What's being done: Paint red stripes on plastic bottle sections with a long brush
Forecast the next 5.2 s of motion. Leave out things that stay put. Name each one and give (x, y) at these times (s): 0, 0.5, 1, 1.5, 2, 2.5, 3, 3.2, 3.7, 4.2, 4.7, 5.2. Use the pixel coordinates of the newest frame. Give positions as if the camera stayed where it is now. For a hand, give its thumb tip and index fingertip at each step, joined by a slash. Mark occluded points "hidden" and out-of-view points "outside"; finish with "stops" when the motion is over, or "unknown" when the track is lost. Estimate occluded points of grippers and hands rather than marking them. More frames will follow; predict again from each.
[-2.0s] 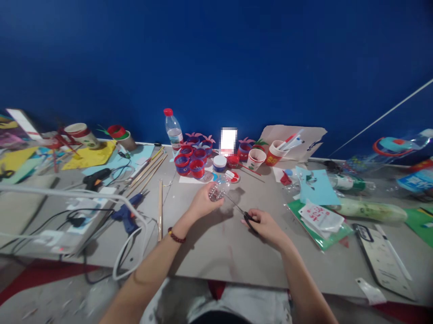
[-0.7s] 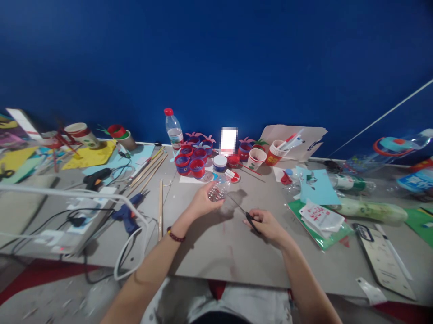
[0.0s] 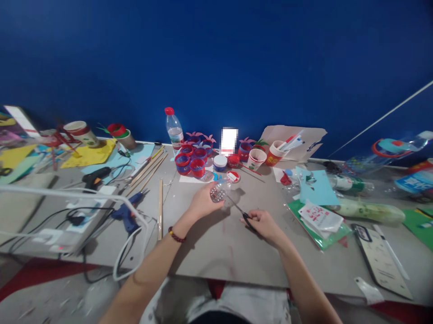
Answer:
clear ribbed plastic bottle body section: (217, 193) (221, 191) (222, 193) (213, 181) (219, 193) (217, 194) (216, 189) (216, 189) (217, 191) (218, 196) (220, 200) (221, 201)
clear plastic bottle top with white cap: (227, 182) (231, 182) (231, 181) (218, 166) (229, 177) (230, 180) (230, 180) (230, 181) (232, 182) (233, 181) (234, 184) (234, 189)
left hand: (223, 201)/(220, 184) (226, 201)/(221, 180) (227, 199)/(220, 181) (215, 182)/(207, 175) (224, 191)/(220, 182) (224, 195)/(220, 186) (225, 196)/(218, 183) (224, 196)/(217, 183) (226, 200)/(220, 185) (227, 198)/(221, 188) (227, 198)/(225, 190) (228, 208)/(227, 200)
right hand: (239, 219)/(251, 225) (239, 216)/(249, 223) (238, 215)/(249, 222) (243, 215)/(252, 221) (247, 220)/(253, 223) (250, 219)/(257, 224) (250, 218)/(259, 223) (250, 217)/(259, 223) (248, 216)/(258, 223) (243, 219)/(252, 224) (244, 220)/(254, 225) (243, 223)/(253, 228)

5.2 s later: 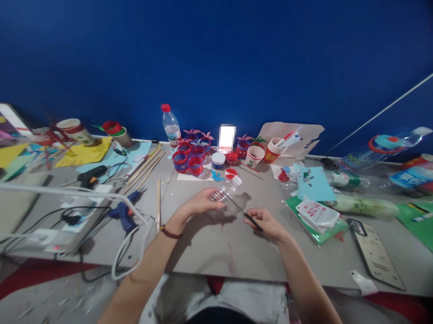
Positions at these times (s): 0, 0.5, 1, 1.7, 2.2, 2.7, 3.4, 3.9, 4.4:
left hand: (226, 206)/(225, 198) (226, 208)/(224, 199) (225, 206)/(224, 196) (227, 211)/(226, 198) (227, 210)/(225, 196) (227, 208)/(224, 194) (225, 208)/(221, 192) (226, 204)/(220, 186) (226, 205)/(220, 186)

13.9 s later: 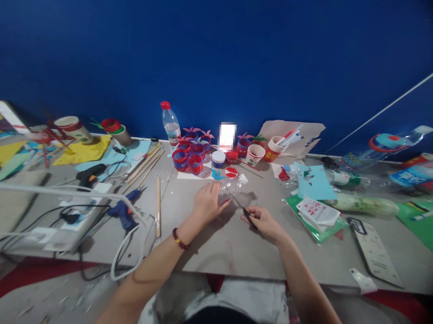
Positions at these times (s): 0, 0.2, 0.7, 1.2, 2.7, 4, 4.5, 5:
black-handled scissors: (244, 210) (243, 209) (242, 210) (243, 210) (244, 209) (258, 175) (247, 158) (266, 168)
clear plastic bottle top with white cap: (236, 184) (236, 183) (236, 182) (236, 181) (238, 180) (233, 169) (234, 168) (253, 165)
right hand: (236, 218)/(248, 221) (236, 217)/(245, 220) (235, 216)/(246, 220) (236, 217)/(246, 220) (237, 215)/(248, 219) (246, 183)/(254, 178) (239, 164)/(244, 163) (252, 170)/(259, 168)

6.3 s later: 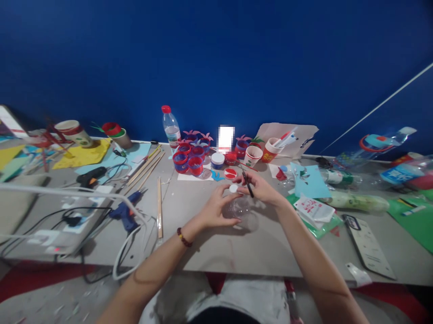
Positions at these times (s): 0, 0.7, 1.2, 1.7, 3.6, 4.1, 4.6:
black-handled scissors: (248, 182) (290, 171) (278, 165) (269, 177) hidden hidden (257, 189)
clear ribbed plastic bottle body section: (231, 207) (229, 200) (226, 196) (234, 200) (228, 192) (225, 185) (218, 187)
clear plastic bottle top with white cap: (239, 202) (276, 183) (278, 172) (286, 176) stops
left hand: (239, 223)/(242, 195) (235, 208)/(233, 188) (223, 187)/(227, 185) (232, 205)/(236, 189) (227, 200)/(235, 185) (232, 193)/(226, 177) (226, 193)/(217, 177)
right hand: (237, 191)/(241, 185) (273, 174)/(282, 171) (278, 168)/(279, 162) (258, 180)/(265, 179) unknown

